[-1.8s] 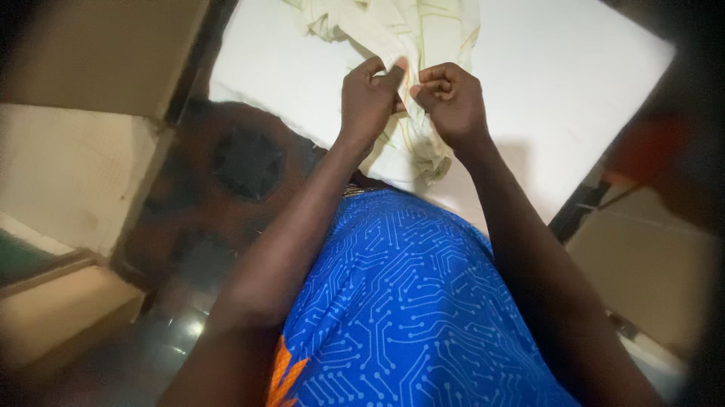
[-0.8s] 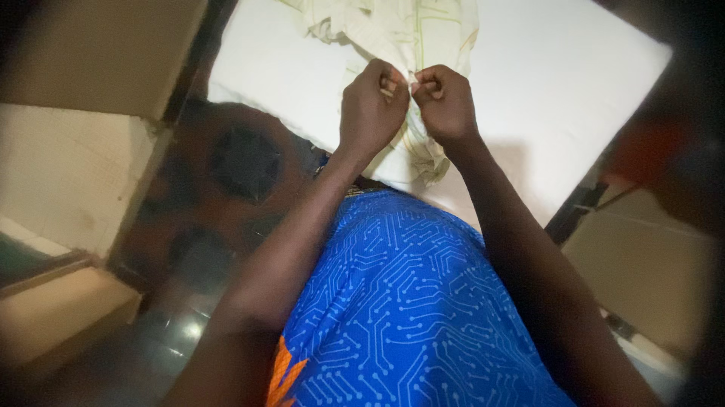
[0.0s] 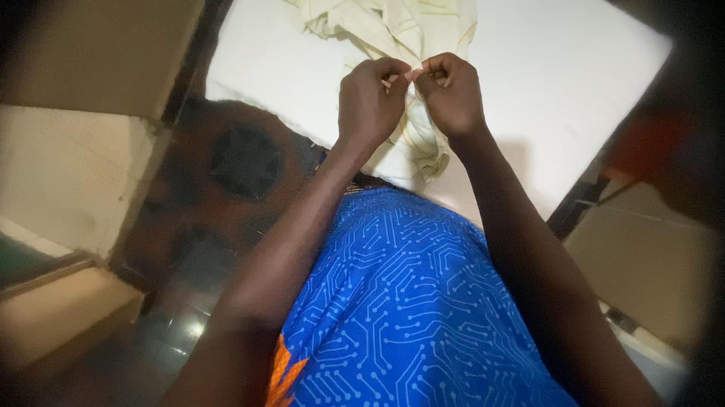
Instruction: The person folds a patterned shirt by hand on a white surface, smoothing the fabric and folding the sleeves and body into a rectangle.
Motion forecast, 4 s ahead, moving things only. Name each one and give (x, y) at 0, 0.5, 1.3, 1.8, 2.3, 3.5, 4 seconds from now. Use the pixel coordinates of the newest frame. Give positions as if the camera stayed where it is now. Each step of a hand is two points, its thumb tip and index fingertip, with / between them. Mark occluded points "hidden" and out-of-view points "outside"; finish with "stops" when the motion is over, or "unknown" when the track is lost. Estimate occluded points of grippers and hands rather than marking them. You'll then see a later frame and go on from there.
cream patterned shirt: (406, 47) (409, 46) (409, 46) (407, 47) (411, 48) (399, 63) (400, 64)
left hand: (411, 73)/(406, 72) (405, 66)/(402, 61) (405, 68)/(405, 63) (411, 71)/(403, 64) (411, 72)/(403, 56) (395, 80)/(382, 92) (404, 71)/(379, 85)
right hand: (412, 74)/(417, 76) (422, 70)/(429, 68) (425, 73)/(418, 69) (414, 79)/(419, 75) (426, 72)/(423, 73) (413, 134)/(418, 133) (412, 122)/(431, 111)

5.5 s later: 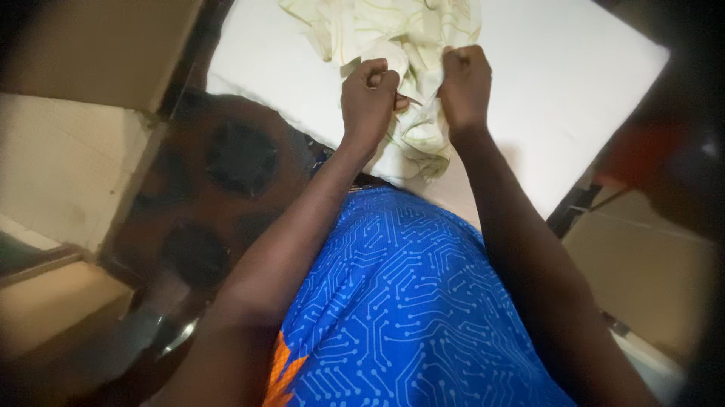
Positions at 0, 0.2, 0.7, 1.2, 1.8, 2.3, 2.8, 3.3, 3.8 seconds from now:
cream patterned shirt: (410, 62) (407, 59) (405, 51) (404, 50) (407, 48) (408, 47) (409, 50) stops
left hand: (393, 75)/(389, 62) (393, 71)/(390, 63) (402, 69)/(394, 59) (419, 75)/(410, 68) (409, 75)/(408, 64) (411, 72)/(402, 64) (409, 75)/(399, 63) (412, 69)/(403, 54) (416, 71)/(400, 56)
right hand: (446, 49)/(448, 62) (440, 63)/(445, 63) (415, 67)/(419, 67) (416, 73)/(417, 74) (419, 70)/(422, 74) (430, 64)/(437, 67) (423, 71)/(429, 73) stops

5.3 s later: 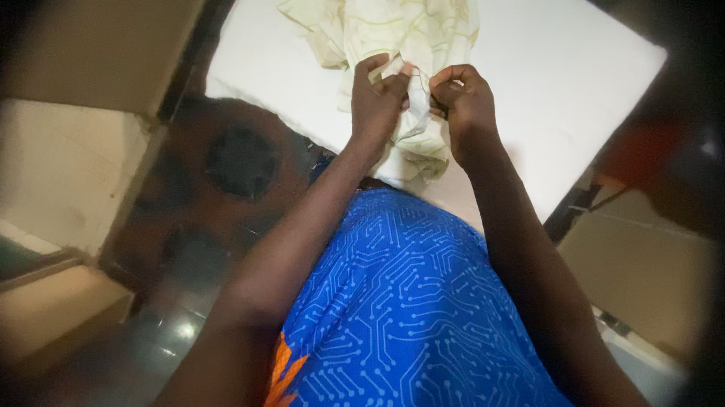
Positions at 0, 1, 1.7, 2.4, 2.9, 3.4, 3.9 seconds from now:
left hand: (410, 70)/(388, 59) (412, 64)/(377, 17) (423, 63)/(384, 35) (421, 63)/(415, 55) (423, 59)/(417, 56) (415, 61)/(414, 56) (419, 68)/(419, 56)
right hand: (436, 84)/(437, 78) (411, 92)/(432, 71) (424, 75)/(424, 72) (429, 68)/(434, 73) (430, 60)/(437, 59) (434, 62)/(431, 54) (430, 65)/(435, 60)

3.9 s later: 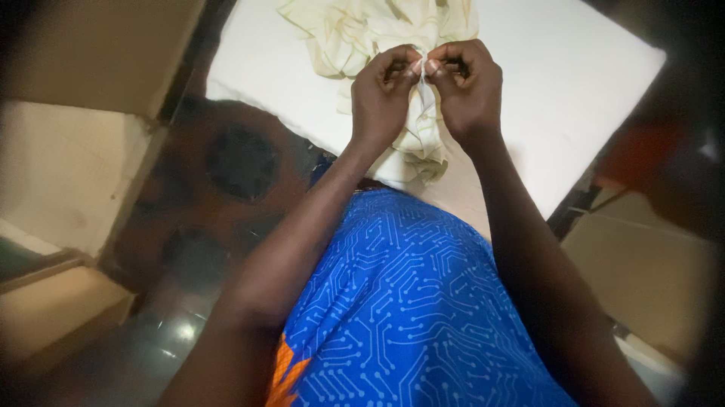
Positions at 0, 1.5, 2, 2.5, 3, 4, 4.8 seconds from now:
cream patterned shirt: (408, 43) (406, 49) (412, 54) (401, 60) (401, 61) (407, 60) (406, 51)
left hand: (418, 66)/(418, 55) (413, 74)/(401, 61) (413, 77)/(404, 60) (415, 79)/(418, 88) (410, 75)/(416, 77) (398, 73)/(389, 50) (407, 116)/(430, 107)
right hand: (429, 64)/(434, 58) (427, 74)/(427, 65) (427, 78)/(427, 71) (425, 82)/(425, 76) (419, 86)/(423, 77) (422, 89)/(434, 65) (434, 57)/(447, 39)

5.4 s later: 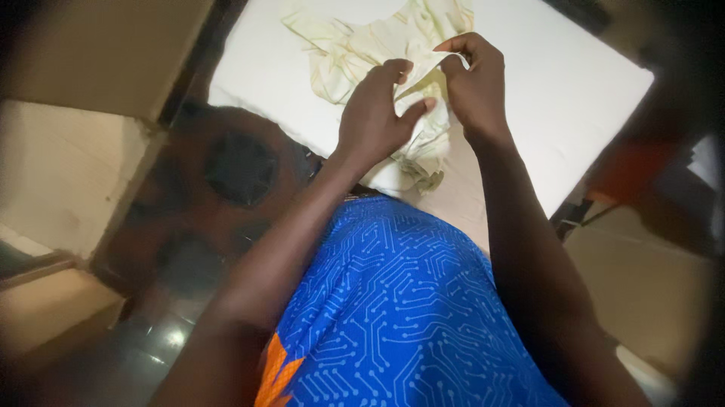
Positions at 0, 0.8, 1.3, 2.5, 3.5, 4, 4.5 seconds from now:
left hand: (429, 103)/(406, 69) (411, 105)/(415, 104) (404, 98)/(407, 102) (404, 56)/(393, 49) (394, 62)/(401, 65) (389, 43)/(389, 74) (379, 52)/(382, 80)
right hand: (447, 60)/(439, 52) (498, 40)/(460, 37) (513, 38)/(465, 23) (421, 107)/(432, 80) (437, 103)/(443, 92) (417, 110)/(421, 107) (411, 150)/(414, 144)

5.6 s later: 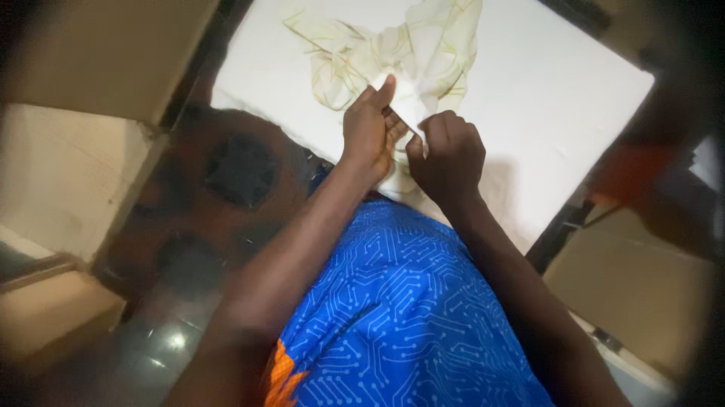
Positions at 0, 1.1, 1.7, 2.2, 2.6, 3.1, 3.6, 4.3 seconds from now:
cream patterned shirt: (406, 86) (399, 94) (387, 94) (428, 87) (426, 91) (411, 82) (398, 85) (454, 85)
left hand: (390, 75)/(391, 94) (382, 63)/(345, 45) (328, 50)/(379, 49) (334, 31)/(345, 24) (354, 39)/outside (381, 31)/outside (386, 35)/outside outside
right hand: (419, 139)/(425, 132) (445, 108)/(447, 62) (434, 96)/(432, 68) (587, 65)/(588, 61) (572, 49)/(570, 58) (541, 39)/(549, 39) (427, 106)/(448, 77) (553, 51)/(590, 21)

